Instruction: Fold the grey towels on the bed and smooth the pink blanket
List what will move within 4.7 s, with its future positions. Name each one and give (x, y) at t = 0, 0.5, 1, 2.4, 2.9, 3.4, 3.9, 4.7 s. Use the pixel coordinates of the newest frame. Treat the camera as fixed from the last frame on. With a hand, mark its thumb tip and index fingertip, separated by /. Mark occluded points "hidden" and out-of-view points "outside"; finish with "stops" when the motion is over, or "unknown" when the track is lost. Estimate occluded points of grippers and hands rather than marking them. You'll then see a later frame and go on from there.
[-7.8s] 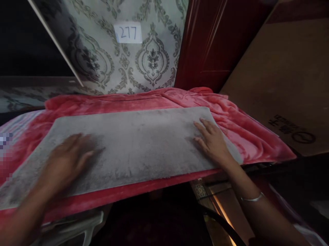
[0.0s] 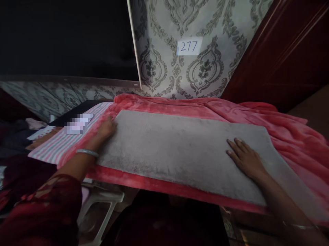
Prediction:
grey towel: (181, 148) (180, 153) (175, 139) stops
right hand: (227, 150)/(226, 139) (228, 149)/(228, 140) (225, 149)/(225, 140) (183, 164)/(183, 147) (239, 158)/(243, 149) (233, 135)/(235, 126) (249, 135)/(252, 128) (202, 128)/(201, 121)

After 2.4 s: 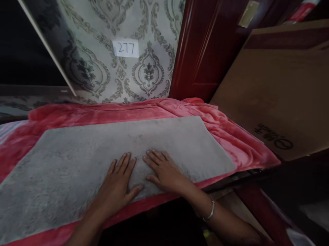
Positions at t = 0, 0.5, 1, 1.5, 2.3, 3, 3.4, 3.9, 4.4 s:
left hand: (141, 185)/(137, 159) (140, 184)/(138, 159) (137, 182)/(137, 159) (138, 182)/(138, 159) (138, 183)/(137, 160) (140, 187)/(138, 163) (101, 176)/(95, 162) stops
right hand: (146, 176)/(143, 157) (190, 149)/(191, 140) (183, 130)/(183, 122) (193, 128)/(194, 121) (159, 131)/(157, 124) (177, 124)/(178, 120) (111, 181)/(109, 160) (159, 139)/(161, 129) (138, 181)/(136, 159)

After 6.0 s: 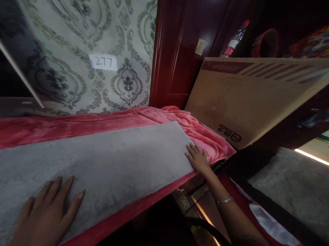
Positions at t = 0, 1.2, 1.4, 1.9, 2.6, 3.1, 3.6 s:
left hand: (75, 196)/(68, 181) (35, 205)/(24, 189) (36, 205)/(25, 188) (34, 206)/(23, 189) (35, 207)/(25, 190) outside outside
right hand: (186, 153)/(185, 146) (112, 151)/(113, 141) (133, 139)/(136, 132) (90, 159)/(90, 147) (166, 133)/(167, 129) (79, 178)/(73, 165) (67, 168)/(68, 155)

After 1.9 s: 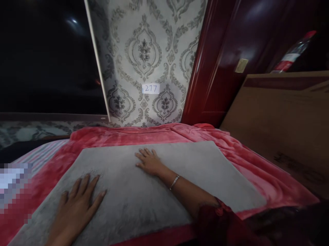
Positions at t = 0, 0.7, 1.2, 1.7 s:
left hand: (101, 193)/(95, 177) (102, 194)/(97, 179) (82, 194)/(73, 182) (81, 201)/(72, 188)
right hand: (136, 164)/(136, 154) (202, 151)/(203, 146) (129, 180)/(125, 167) (120, 168)/(121, 158)

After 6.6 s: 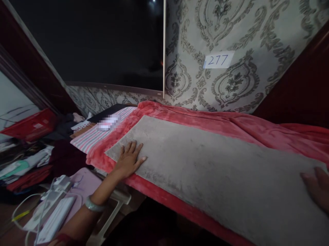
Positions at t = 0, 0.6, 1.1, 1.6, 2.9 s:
left hand: (146, 158)/(144, 145) (215, 208)/(228, 190) (170, 158)/(168, 145) (169, 157)/(169, 145) unknown

